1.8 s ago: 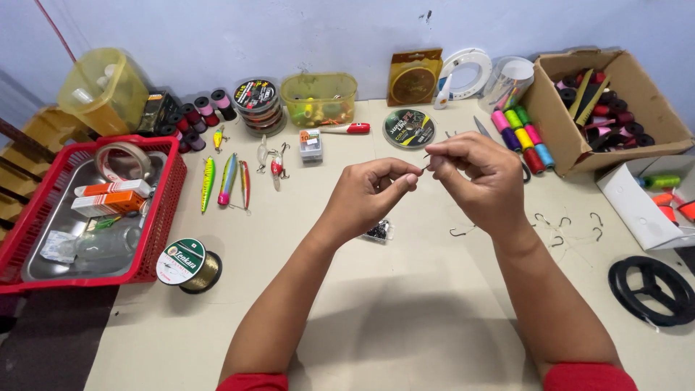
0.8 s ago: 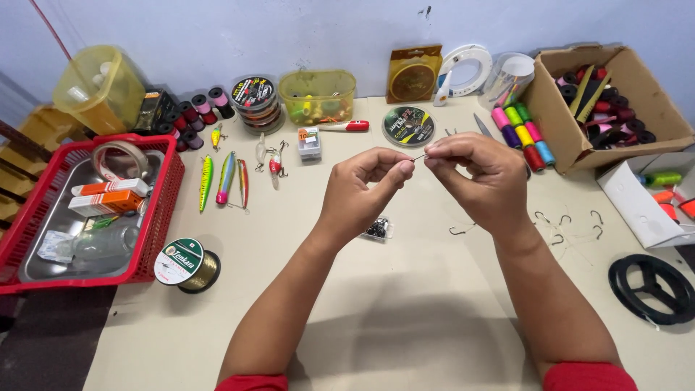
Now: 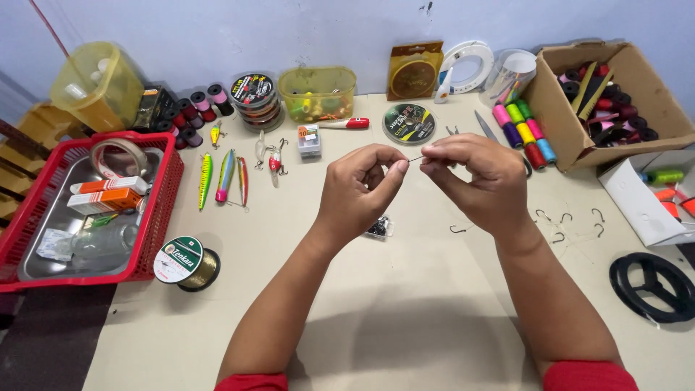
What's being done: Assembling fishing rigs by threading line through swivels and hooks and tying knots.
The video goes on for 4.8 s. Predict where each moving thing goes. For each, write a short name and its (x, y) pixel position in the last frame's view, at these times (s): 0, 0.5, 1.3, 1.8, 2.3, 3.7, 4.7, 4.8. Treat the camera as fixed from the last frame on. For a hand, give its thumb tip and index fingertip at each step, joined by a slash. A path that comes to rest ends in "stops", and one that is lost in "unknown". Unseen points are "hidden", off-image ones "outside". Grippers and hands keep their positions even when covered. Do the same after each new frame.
right hand: (421, 160)/(425, 155) (418, 165)/(425, 162) (422, 166)/(431, 165) (426, 166)/(436, 159) (427, 157)/(432, 157) (423, 168)/(428, 179) (413, 167)/(412, 165) (410, 169)/(409, 173)

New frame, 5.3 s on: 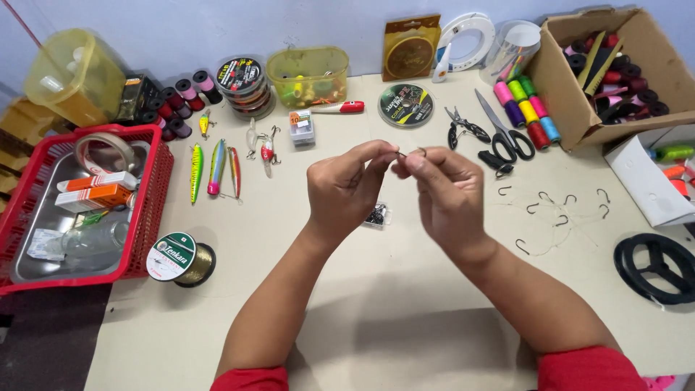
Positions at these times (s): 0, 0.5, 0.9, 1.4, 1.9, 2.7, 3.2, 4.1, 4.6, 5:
black fishing hook: (412, 153) (432, 145) (462, 127) (475, 99) (471, 76) (477, 74) (490, 67) (495, 65) (491, 63) (491, 59)
thin clear fishing line: hidden (417, 156) (423, 144) (425, 140) (410, 153) (412, 154) (412, 154) (408, 159) stops
left hand: (392, 152)/(402, 150) (400, 160)/(406, 159) (399, 159)/(402, 157) (402, 157)/(400, 163) (399, 156)/(397, 161) (401, 156)/(397, 163) (401, 158)/(397, 166) (404, 162)/(402, 169) stops
right hand: (411, 158)/(403, 168) (443, 146)/(440, 152) (485, 120)/(482, 123) (508, 96)/(492, 96) (438, 140)/(469, 66) (436, 138)/(482, 60) (445, 132)/(494, 54) (424, 145)/(505, 55) (425, 150)/(498, 51) (434, 144)/(498, 48)

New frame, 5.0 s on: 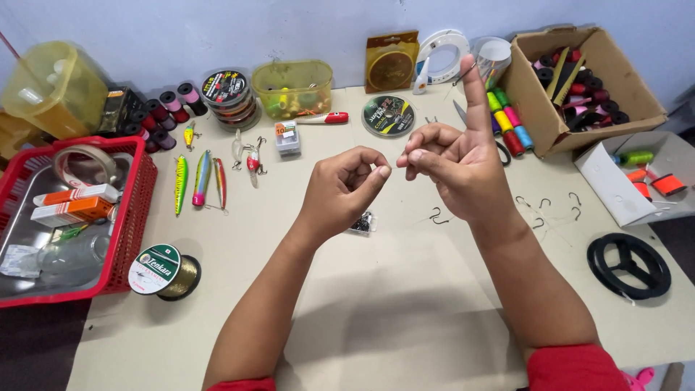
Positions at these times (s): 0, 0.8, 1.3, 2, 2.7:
black fishing hook: (465, 72) (479, 103) (414, 161) (397, 183) hidden
thin clear fishing line: (395, 167) (362, 150) (370, 151) (367, 160) (372, 145)
left hand: (386, 169)/(383, 178) (352, 146)/(354, 144) (344, 148)/(348, 148) (356, 157)/(361, 157) (352, 149)/(352, 157)
right hand: (415, 151)/(470, 62) (494, 104)/(493, 97) (422, 166)/(416, 159) (378, 164)/(369, 164) (400, 145)/(399, 149)

